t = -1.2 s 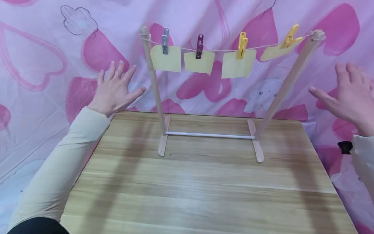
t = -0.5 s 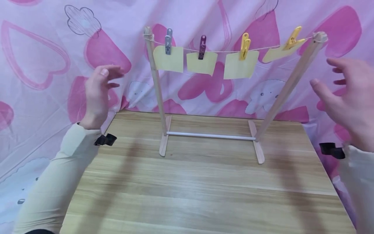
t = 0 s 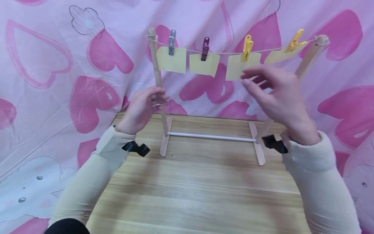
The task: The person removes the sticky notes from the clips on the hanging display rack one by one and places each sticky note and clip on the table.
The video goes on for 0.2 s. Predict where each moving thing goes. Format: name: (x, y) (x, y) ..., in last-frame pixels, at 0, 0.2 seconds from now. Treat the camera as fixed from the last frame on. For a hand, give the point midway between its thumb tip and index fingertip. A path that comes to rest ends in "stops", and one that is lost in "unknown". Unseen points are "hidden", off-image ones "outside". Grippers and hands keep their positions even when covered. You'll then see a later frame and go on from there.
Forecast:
left hand: (162, 89) (174, 87)
right hand: (246, 77) (222, 73)

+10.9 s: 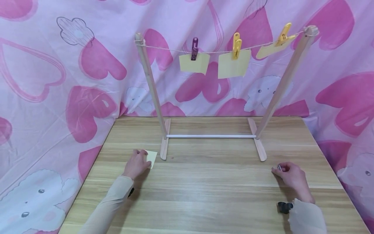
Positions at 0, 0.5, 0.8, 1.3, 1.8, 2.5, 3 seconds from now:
left hand: (147, 159) (148, 160) (148, 160) (147, 158) (145, 139) (155, 104) (165, 85)
right hand: (280, 169) (280, 169) (280, 169) (284, 160) (288, 138) (261, 100) (230, 76)

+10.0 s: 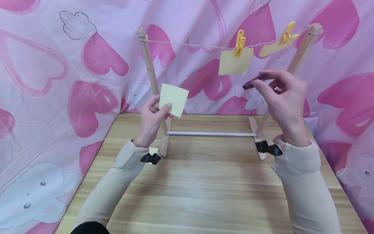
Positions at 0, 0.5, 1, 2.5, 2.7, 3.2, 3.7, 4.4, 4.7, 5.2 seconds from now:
yellow sticky note: (174, 100) (174, 110) (170, 117) (174, 143) (175, 148) (174, 157) (172, 161) (173, 163) stops
purple clothespin: (255, 81) (262, 99) (273, 112) (263, 152) (261, 157) (262, 165) (262, 169) stops
left hand: (169, 100) (167, 107) (161, 115) (169, 147) (171, 152) (171, 159) (169, 162) (170, 168) stops
right hand: (259, 76) (266, 95) (278, 108) (264, 148) (262, 153) (260, 163) (259, 167) stops

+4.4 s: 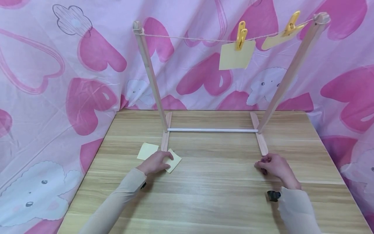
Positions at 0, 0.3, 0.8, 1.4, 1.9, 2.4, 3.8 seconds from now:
left hand: (171, 165) (172, 165) (172, 165) (173, 166) (174, 160) (171, 127) (210, 70)
right hand: (260, 166) (261, 167) (262, 166) (263, 166) (268, 159) (275, 124) (244, 25)

